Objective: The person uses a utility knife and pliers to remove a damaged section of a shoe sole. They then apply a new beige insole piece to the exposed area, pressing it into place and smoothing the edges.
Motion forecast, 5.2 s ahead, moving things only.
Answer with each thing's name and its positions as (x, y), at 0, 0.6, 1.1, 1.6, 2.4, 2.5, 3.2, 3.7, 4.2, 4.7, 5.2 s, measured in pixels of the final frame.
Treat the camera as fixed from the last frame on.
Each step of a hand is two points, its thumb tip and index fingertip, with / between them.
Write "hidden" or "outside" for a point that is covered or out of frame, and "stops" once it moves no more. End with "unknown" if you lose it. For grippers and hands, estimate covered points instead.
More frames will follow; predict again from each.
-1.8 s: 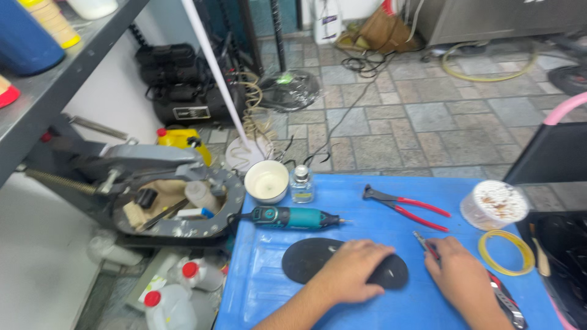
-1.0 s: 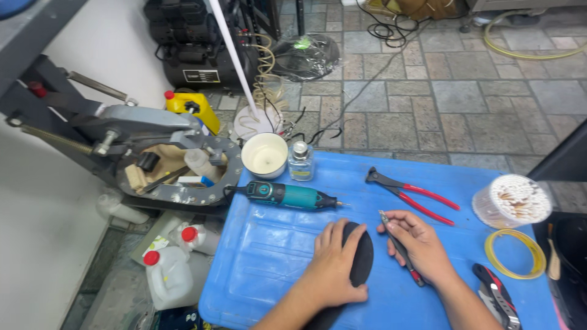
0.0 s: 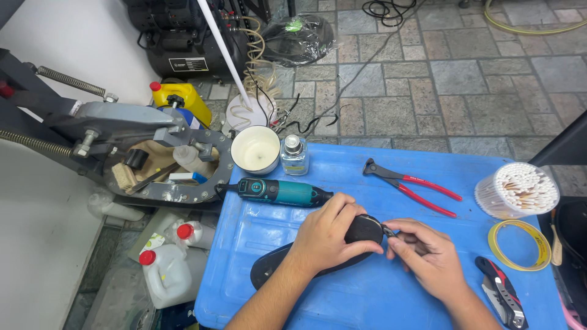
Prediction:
black shoe sole: (319, 254) (323, 272) (318, 292) (309, 279) (316, 246) (322, 232) (325, 225) stops
slim gray and red utility knife: (413, 246) (415, 233) (402, 252) (402, 252) (425, 239) (422, 242) (425, 246) stops
left hand: (381, 255)/(361, 214) (390, 315)/(396, 289) (335, 272)/(307, 226) outside/(355, 313) (350, 285)/(342, 253) (362, 258)/(357, 232) (380, 241)/(376, 214) (381, 238)/(374, 215) (382, 238)/(373, 217) stops
right hand: (394, 245)/(386, 226) (400, 233)/(393, 218) (391, 233)/(383, 221) (394, 228)/(387, 218) (402, 235)/(395, 222) (402, 241)/(396, 228) (401, 240)/(397, 225) (399, 239)/(397, 225) (401, 241)/(398, 228) stops

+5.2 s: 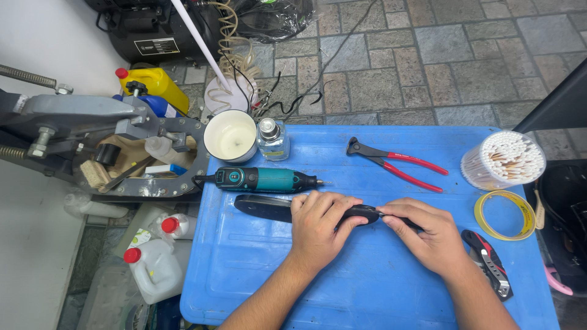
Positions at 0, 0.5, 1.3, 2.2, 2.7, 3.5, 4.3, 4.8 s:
black shoe sole: (306, 211) (305, 211) (307, 212) (307, 212) (306, 212) (306, 213) (312, 230) (313, 238)
slim gray and red utility knife: (414, 225) (414, 223) (415, 224) (413, 225) (418, 214) (412, 216) (400, 216) (406, 217)
left hand: (367, 220)/(356, 203) (366, 221)/(356, 203) (369, 220)/(356, 202) (368, 221)/(356, 204) (368, 221)/(355, 204) (368, 220)/(355, 203) (354, 222)/(355, 206) unknown
right hand: (385, 221)/(382, 210) (386, 225)/(382, 212) (387, 222)/(385, 209) (385, 221)/(381, 208) (391, 225)/(379, 211) (383, 217)/(378, 206) (379, 216)/(379, 197) (381, 211)/(378, 196)

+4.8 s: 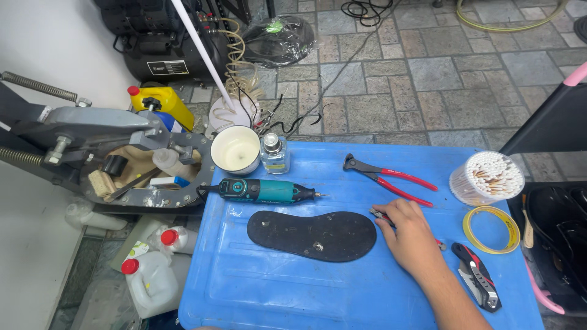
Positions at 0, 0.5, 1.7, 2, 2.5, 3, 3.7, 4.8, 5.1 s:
black shoe sole: (313, 236) (313, 236) (301, 238) (292, 228) stops
slim gray and red utility knife: (402, 227) (399, 227) (402, 251) (397, 238) (398, 233) (399, 231) (404, 226) (399, 235) (402, 229)
right hand: (377, 222)/(375, 206) (376, 223)/(374, 209) (376, 245)/(372, 231) (366, 243)/(362, 230) (363, 239)/(360, 228) (363, 240)/(361, 229) (368, 242)/(357, 225) stops

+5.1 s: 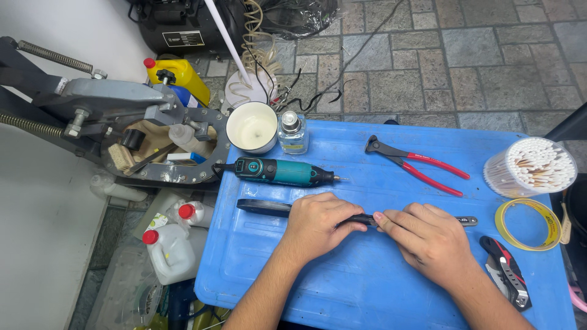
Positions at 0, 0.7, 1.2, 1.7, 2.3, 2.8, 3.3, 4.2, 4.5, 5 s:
black shoe sole: (306, 213) (302, 212) (304, 212) (302, 212) (299, 217) (299, 216) (297, 211) (299, 231) (305, 234) (288, 215)
slim gray and red utility knife: (428, 221) (429, 216) (442, 223) stops
red-handled end-cutting pliers: (411, 161) (411, 161) (409, 164) (425, 187) (397, 246) (401, 241) (385, 238) (364, 244) (363, 245) (375, 248)
left hand: (367, 229)/(361, 214) (361, 223)/(374, 211) (361, 210)/(371, 205) (356, 207)/(358, 198) (347, 206)/(345, 207) (347, 203)/(350, 198) (346, 195)/(340, 189) (348, 190)/(336, 191) (346, 189)/(336, 185) (341, 204)/(347, 182)
right hand: (387, 232)/(378, 215) (406, 210)/(409, 201) (403, 180)/(416, 153) (433, 204)/(424, 202) (408, 250)/(387, 245) (412, 237)/(392, 242) (383, 241)/(373, 254) (350, 250)/(347, 250) (347, 250)/(345, 251) (374, 259)/(354, 253)

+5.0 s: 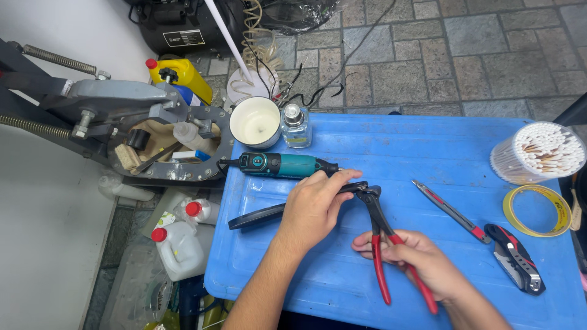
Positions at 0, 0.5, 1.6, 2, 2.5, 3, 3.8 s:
black shoe sole: (297, 207) (299, 207) (294, 202) (295, 203) (306, 240) (325, 237) (309, 224)
red-handled end-cutting pliers: (386, 238) (404, 239) (368, 242) (367, 244) (361, 242) (359, 241) (395, 236)
left hand: (351, 195)/(356, 172) (353, 202)/(353, 198) (349, 176)/(336, 172) (368, 179)/(349, 193) (364, 168)/(350, 185) (355, 166)/(349, 176) (354, 188)/(356, 180)
right hand: (385, 250)/(365, 244) (404, 242)/(389, 249) (352, 242)/(350, 240) (354, 241)/(352, 239) (346, 236)/(347, 234) (343, 237)/(346, 232) (406, 250)/(373, 217)

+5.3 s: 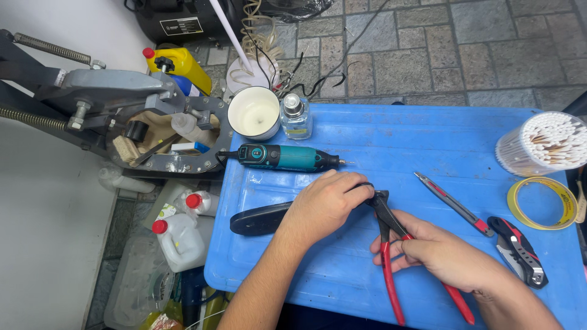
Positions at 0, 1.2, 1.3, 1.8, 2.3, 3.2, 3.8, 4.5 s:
black shoe sole: (299, 214) (319, 221) (324, 216) (326, 223) (333, 234) (330, 233) (342, 248) (345, 245)
red-handled end-cutting pliers: (397, 241) (364, 231) (370, 232) (388, 230) (372, 232) (394, 235) (441, 210) (449, 210)
left hand: (356, 201)/(370, 195) (357, 201)/(334, 211) (358, 198)/(335, 208) (385, 163)/(356, 170) (376, 163)/(363, 173) (355, 160)/(349, 174) (375, 194)/(376, 185) (382, 195)/(385, 186)
right hand: (393, 242)/(373, 220) (361, 244)/(351, 211) (365, 241)/(355, 210) (373, 220)/(367, 210) (359, 218)/(361, 214) (401, 244)/(380, 203) (420, 216)/(426, 176) (388, 200)/(393, 185)

